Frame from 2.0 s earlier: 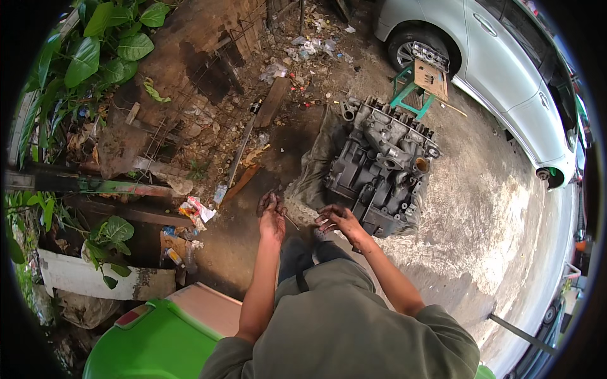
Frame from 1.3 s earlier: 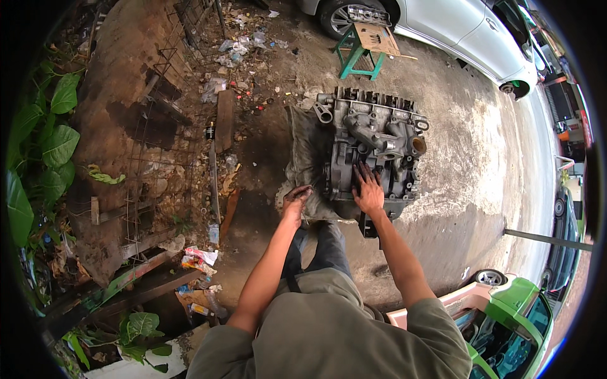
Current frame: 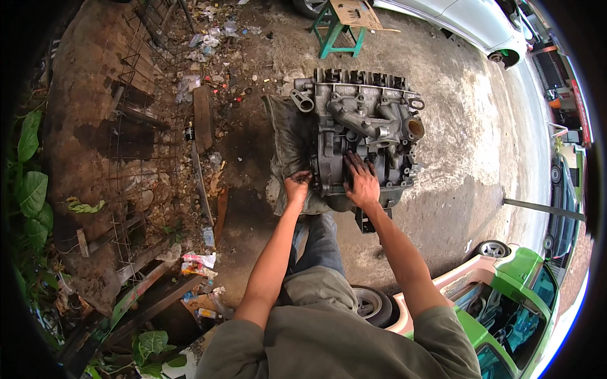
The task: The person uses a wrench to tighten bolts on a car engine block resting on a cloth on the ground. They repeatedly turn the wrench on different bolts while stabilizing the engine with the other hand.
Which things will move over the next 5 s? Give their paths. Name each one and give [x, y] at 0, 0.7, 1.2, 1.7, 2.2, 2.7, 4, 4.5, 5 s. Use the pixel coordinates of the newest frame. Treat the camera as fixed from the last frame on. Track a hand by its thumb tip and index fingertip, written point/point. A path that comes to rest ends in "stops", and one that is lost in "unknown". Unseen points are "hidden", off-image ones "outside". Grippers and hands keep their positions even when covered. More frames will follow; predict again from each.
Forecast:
left hand: [311, 177]/[310, 172] [309, 176]/[306, 177] [307, 176]/[306, 174] [307, 175]/[306, 173] [306, 172]/[305, 175] [308, 175]/[305, 170] [305, 172]/[305, 172] [282, 175]/[283, 167] [277, 177]/[280, 174]

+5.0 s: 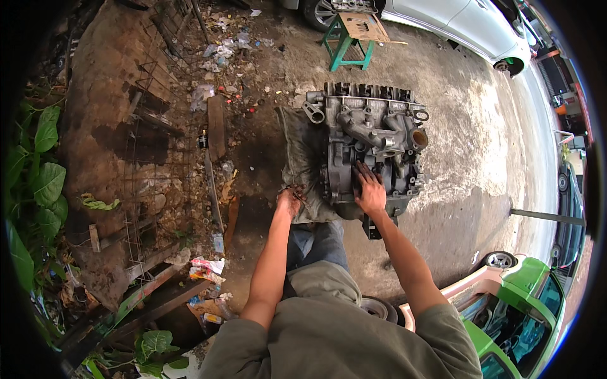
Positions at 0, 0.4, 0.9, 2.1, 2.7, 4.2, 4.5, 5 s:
small metal wrench: [295, 193] [296, 182] [302, 178] [304, 169] [311, 166] [301, 184] [304, 179] [310, 169]
left hand: [293, 188]/[296, 184] [297, 175]/[295, 174] [304, 179]/[304, 178] [310, 167]/[306, 173] [316, 167]/[309, 170] [306, 182]/[303, 184] [307, 172]/[306, 177] [313, 163]/[309, 170]

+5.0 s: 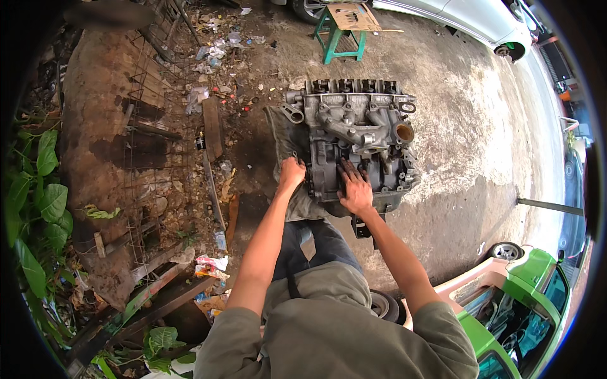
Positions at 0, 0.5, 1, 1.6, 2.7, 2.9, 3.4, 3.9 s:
small metal wrench: [300, 167] [301, 168] [300, 168] [293, 194] [294, 176] [298, 168] [302, 165] [300, 190]
left hand: [302, 160]/[299, 168] [305, 158]/[301, 169] [303, 162]/[300, 170] [295, 190]/[295, 186] [293, 166]/[292, 170] [298, 160]/[296, 163] [300, 153]/[299, 159] [303, 186]/[303, 184]
right hand: [340, 192]/[341, 167] [349, 203]/[347, 174] stops

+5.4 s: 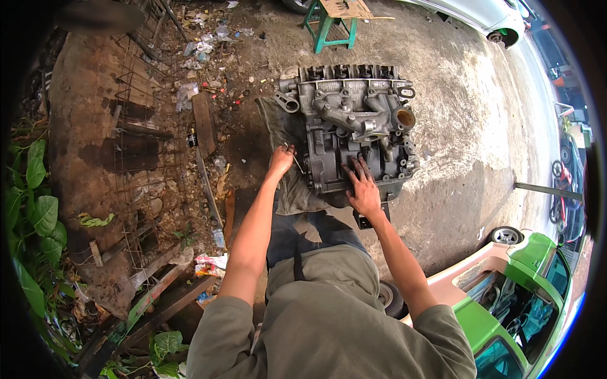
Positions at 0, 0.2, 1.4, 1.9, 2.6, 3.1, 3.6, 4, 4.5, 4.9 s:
small metal wrench: [295, 159] [297, 161] [302, 157] [301, 167] [289, 180] [295, 165] [301, 161] [302, 161] [305, 196] [289, 182]
left hand: [291, 144]/[294, 155] [294, 147]/[296, 158] [302, 148]/[300, 158] [301, 160]/[302, 167] [286, 177]/[291, 177] [289, 154]/[293, 159] [300, 152]/[299, 156] [301, 147]/[300, 153] [308, 194]/[307, 193] [284, 178]/[289, 182]

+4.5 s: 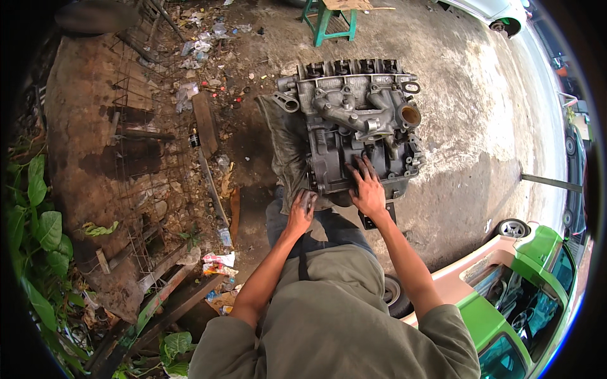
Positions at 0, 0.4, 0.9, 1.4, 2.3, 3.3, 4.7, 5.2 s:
small metal wrench: [309, 196] [293, 182] [298, 162] [304, 158] [301, 160] [301, 160] [300, 160] [295, 188]
left hand: [312, 194]/[312, 193] [287, 179]/[293, 182] [292, 147]/[294, 155] [302, 144]/[299, 147] [298, 143]/[299, 151] [298, 143]/[297, 153] [298, 145]/[297, 154] [296, 182]/[300, 187]

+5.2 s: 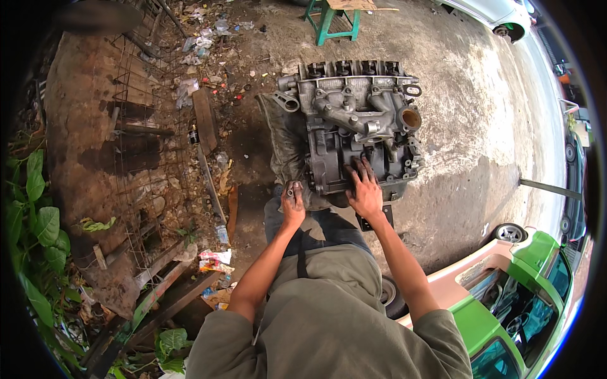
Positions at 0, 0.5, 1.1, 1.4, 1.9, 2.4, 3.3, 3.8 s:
small metal wrench: [293, 188] [294, 170] [297, 181] [304, 185] [305, 198] [301, 186] [290, 173] [288, 168]
left hand: [295, 181]/[298, 187] [293, 164]/[294, 173] [298, 176]/[300, 178] [306, 183]/[306, 182] [312, 206]/[314, 196] [305, 191]/[304, 188] [288, 174]/[286, 170] [287, 161]/[291, 170]

